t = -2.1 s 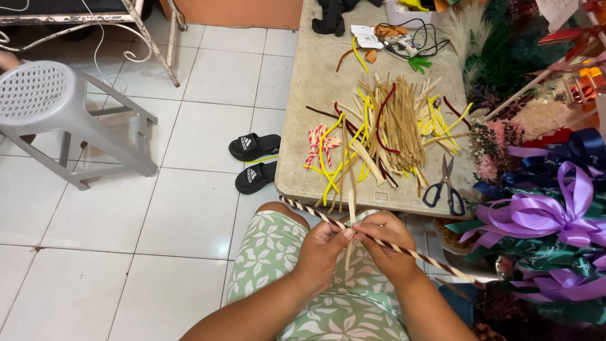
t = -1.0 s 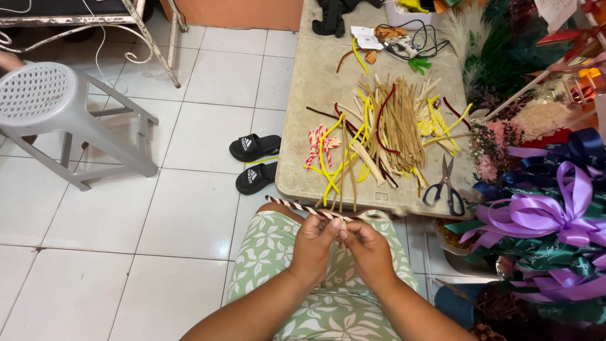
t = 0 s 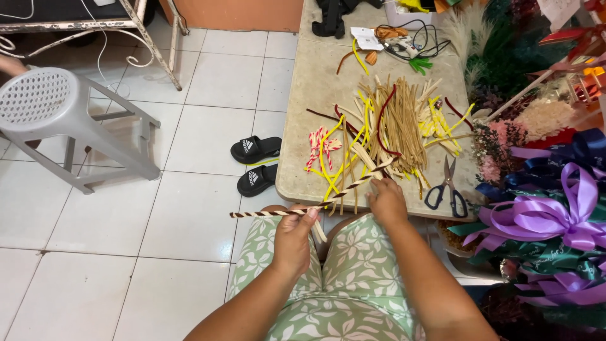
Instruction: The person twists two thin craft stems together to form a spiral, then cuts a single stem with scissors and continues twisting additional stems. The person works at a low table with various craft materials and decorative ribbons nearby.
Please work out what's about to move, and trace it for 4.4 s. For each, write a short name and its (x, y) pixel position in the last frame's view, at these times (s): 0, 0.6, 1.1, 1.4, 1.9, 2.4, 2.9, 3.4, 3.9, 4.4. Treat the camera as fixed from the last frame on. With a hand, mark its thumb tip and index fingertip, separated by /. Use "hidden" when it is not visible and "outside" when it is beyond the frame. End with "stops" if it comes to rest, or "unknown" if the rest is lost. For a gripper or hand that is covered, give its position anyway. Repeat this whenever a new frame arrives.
brown and cream twisted stem: (314, 208) (313, 205) (314, 204) (314, 202) (338, 223) (348, 228) stops
short cream craft stem: hidden (380, 174) (393, 178) (387, 197) (354, 227) (353, 226) (353, 228) (354, 219) (352, 213) (349, 218)
left hand: (315, 209)/(315, 209) (311, 207)/(314, 206) (311, 207)/(313, 206) (309, 204)/(312, 202) (345, 229)/(346, 227) (348, 231)/(347, 231) (352, 235)/(356, 237) (351, 234)/(356, 244) stops
right hand: (369, 192)/(374, 181) (382, 189)/(381, 181) (398, 185)/(401, 183) (397, 205)/(394, 197) (369, 211)/(367, 207) (353, 233)/(369, 192) (354, 231)/(350, 218) (355, 230)/(361, 225) (356, 229)/(353, 226) (355, 230)/(351, 224)

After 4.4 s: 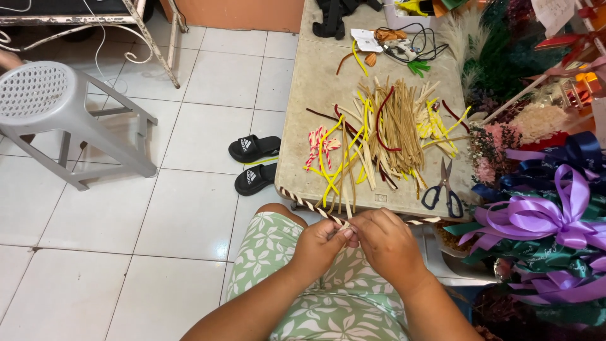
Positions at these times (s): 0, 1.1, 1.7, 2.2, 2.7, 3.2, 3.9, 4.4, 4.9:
brown and cream twisted stem: (350, 224) (350, 226) (352, 224) (353, 230) (353, 225) (361, 222) (355, 229) (354, 230) (321, 208)
short cream craft stem: (348, 215) (361, 238) (356, 210) (355, 220) (353, 227) (359, 236) (352, 236) (349, 234) (327, 231)
left hand: (351, 232)/(353, 239) (352, 234)/(351, 224) (353, 232)/(352, 225) (349, 229)/(349, 232) (351, 232)/(351, 247) (359, 248)/(368, 251) (356, 240)/(355, 248) (354, 238)/(353, 249) (318, 211)/(332, 219)
right hand: (355, 227)/(351, 221) (357, 233)/(354, 230) (359, 228)/(357, 222) (357, 228)/(358, 228) (358, 228)/(350, 215) (365, 222)/(360, 218) (355, 234)/(356, 225) (361, 231)/(354, 225) (421, 173)/(424, 163)

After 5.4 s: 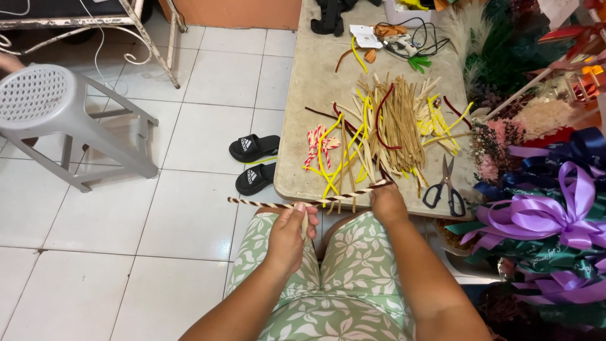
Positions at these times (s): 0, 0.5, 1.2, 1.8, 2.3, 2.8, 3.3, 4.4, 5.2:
brown and cream twisted stem: (308, 205) (305, 201) (322, 212) (342, 226) (342, 226) (341, 224) (347, 229) (343, 231) (341, 228)
short cream craft stem: hidden (387, 174) (354, 221) (353, 219) (353, 219) (350, 217) (353, 231) (350, 257) (346, 256)
left hand: (300, 205)/(315, 210) (300, 203)/(313, 206) (323, 213)/(337, 218) (350, 231)/(358, 236) (347, 229)/(349, 236) (346, 228)/(351, 243) (344, 235)/(350, 245) (348, 238)/(343, 252) (343, 233)/(340, 247)
right hand: (372, 194)/(370, 189) (394, 183)/(392, 177) (384, 213)/(372, 214) (348, 219)/(342, 215) (347, 224)/(342, 217) (353, 229)/(350, 223) (356, 228)/(352, 227) (349, 246)/(348, 237) (352, 240)/(346, 232)

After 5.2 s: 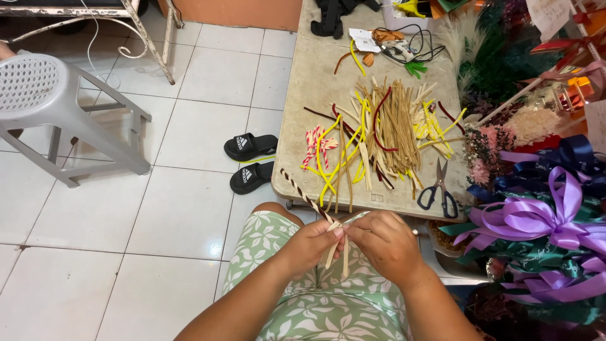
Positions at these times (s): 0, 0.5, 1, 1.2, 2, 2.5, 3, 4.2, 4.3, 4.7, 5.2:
brown and cream twisted stem: (341, 225) (343, 229) (341, 225) (342, 230) (339, 225) (342, 226) (343, 230) (347, 227) (347, 226) (348, 228) (306, 204)
short cream craft stem: (346, 253) (355, 221) (355, 208) (351, 208) (342, 226) (344, 240) (348, 253) (352, 250) (352, 250) hidden hidden
left hand: (342, 230)/(339, 245) (348, 235)/(356, 238) (349, 232)/(351, 244) (346, 231)/(352, 227) (340, 229)/(334, 243) (349, 236)/(355, 253) (353, 246)/(362, 253) (354, 246)/(359, 253) (355, 245)/(360, 254) (355, 247)/(363, 261) (312, 212)/(324, 217)
right hand: (352, 237)/(347, 229) (357, 229)/(355, 229) (355, 230)/(351, 223) (357, 228)/(350, 219) (351, 226)/(350, 221) (357, 230)/(353, 217) (354, 236)/(348, 225) (355, 231)/(351, 225) (355, 230)/(351, 224) (353, 230)/(351, 225) (414, 183)/(415, 174)

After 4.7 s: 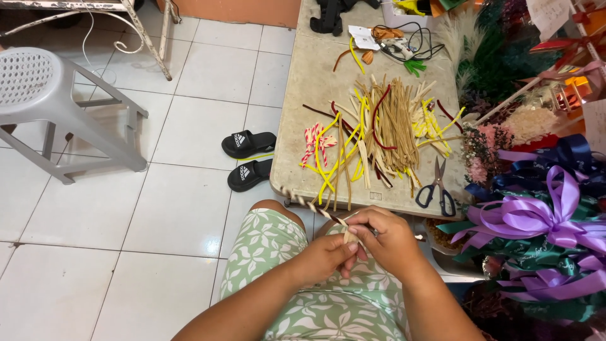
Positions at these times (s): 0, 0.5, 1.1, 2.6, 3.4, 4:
brown and cream twisted stem: (347, 226) (306, 202) (290, 192) (339, 224) stops
short cream craft stem: hidden hidden (373, 175) (357, 214) stops
left hand: (355, 245)/(362, 259) (312, 210)/(324, 214) (294, 197)/(308, 199) (345, 231)/(353, 237) (352, 233)/(356, 246) (345, 228)/(349, 247)
right hand: (353, 228)/(351, 223) (414, 181)/(415, 172) (374, 188)/(372, 187) (356, 230)/(346, 221) (364, 226)/(354, 217) (355, 231)/(357, 215)

